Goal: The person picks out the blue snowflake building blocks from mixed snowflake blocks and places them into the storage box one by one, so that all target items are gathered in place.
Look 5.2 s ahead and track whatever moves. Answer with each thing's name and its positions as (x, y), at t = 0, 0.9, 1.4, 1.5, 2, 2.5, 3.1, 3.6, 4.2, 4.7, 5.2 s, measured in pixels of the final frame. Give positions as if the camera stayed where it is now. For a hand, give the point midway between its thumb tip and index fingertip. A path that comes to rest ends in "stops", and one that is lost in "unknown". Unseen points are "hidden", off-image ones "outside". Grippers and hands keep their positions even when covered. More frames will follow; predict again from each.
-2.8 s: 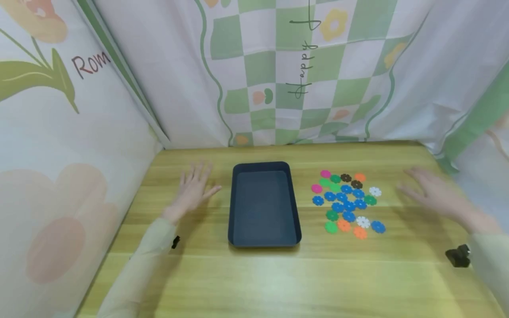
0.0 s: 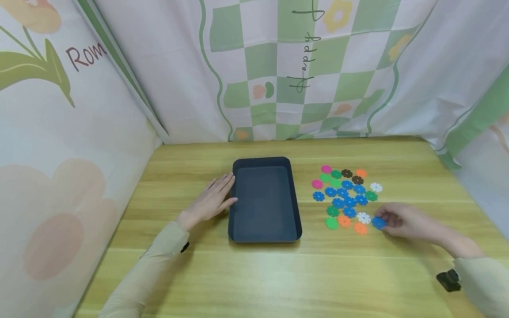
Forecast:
blue snowflake block: (379, 223) (377, 222) (351, 200) (341, 197) (303, 192) (273, 203) (254, 222) (249, 225) stops
right hand: (389, 225) (388, 224) (362, 204) (352, 199) (313, 193) (284, 202) (266, 221) (261, 226) (263, 219) (312, 189) (363, 191)

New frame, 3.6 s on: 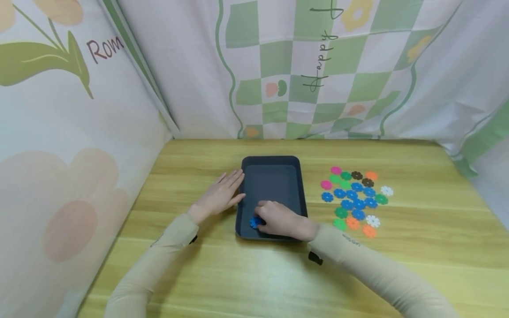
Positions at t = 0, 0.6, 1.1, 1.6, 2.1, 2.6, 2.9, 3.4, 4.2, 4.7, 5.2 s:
blue snowflake block: (371, 202) (371, 202) (371, 202) (371, 202) (371, 202) (373, 204) (373, 205) (374, 206) (373, 206) (372, 206) (357, 196)
right hand: (268, 224) (271, 218) (321, 190) (373, 194) (384, 202) (383, 207) (384, 208) (384, 209) (383, 209) (383, 210) (371, 199)

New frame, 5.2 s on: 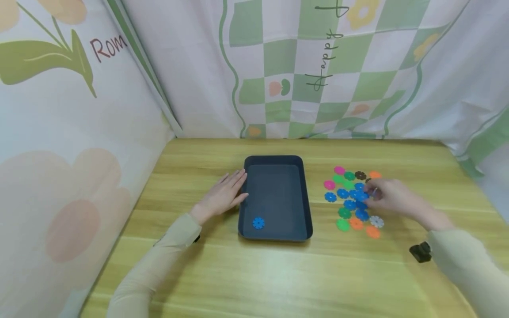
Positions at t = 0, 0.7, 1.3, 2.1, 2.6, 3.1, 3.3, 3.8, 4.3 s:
blue snowflake block: (361, 196) (315, 184) (275, 191) (259, 212) stops
right hand: (375, 199) (328, 186) (287, 193) (269, 211) (269, 212) (278, 199) (293, 189) (340, 177) (370, 183)

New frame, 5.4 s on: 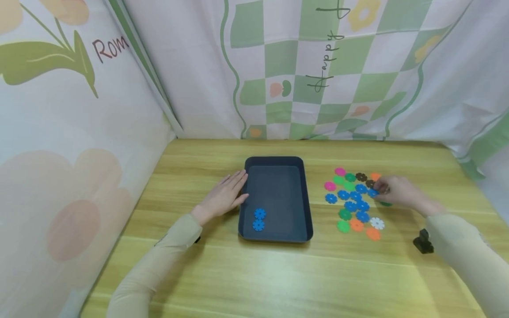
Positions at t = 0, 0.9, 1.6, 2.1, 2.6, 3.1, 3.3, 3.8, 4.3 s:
blue snowflake block: (372, 193) (373, 193) (362, 187) (333, 180) (297, 181) (275, 189) (268, 193) (261, 201) (260, 203)
right hand: (385, 195) (385, 196) (374, 190) (345, 183) (310, 182) (288, 189) (282, 193) (274, 200) (272, 201)

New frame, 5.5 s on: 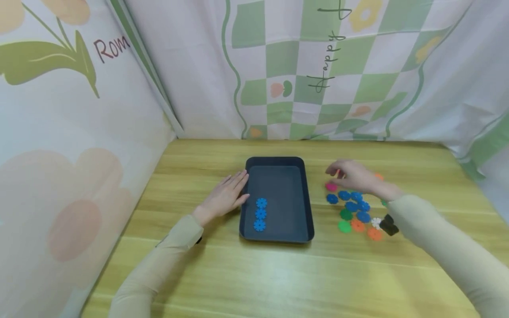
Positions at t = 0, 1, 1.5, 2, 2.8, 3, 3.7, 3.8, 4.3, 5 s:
blue snowflake block: hidden (362, 188) (362, 189) (361, 188) (361, 190) (361, 190) (345, 178) (337, 175) (296, 174) (267, 188)
right hand: (338, 178) (372, 189) (373, 189) (373, 189) (372, 192) (373, 192) (356, 179) (348, 177) (308, 175) (278, 188)

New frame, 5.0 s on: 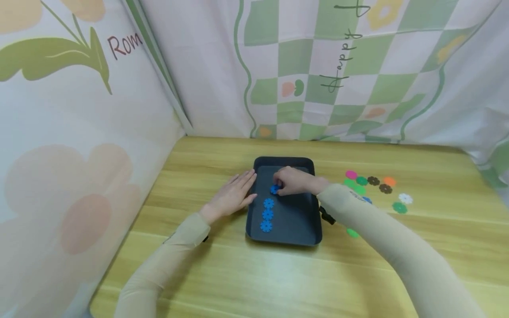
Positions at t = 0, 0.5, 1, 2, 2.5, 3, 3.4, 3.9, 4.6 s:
blue snowflake block: (375, 211) (375, 211) (375, 211) (375, 211) (374, 210) (375, 209) (375, 208) (373, 207) (338, 183)
right hand: (286, 189) (280, 192) (286, 186) (366, 191) (385, 213) (385, 212) (385, 212) (385, 211) (350, 186)

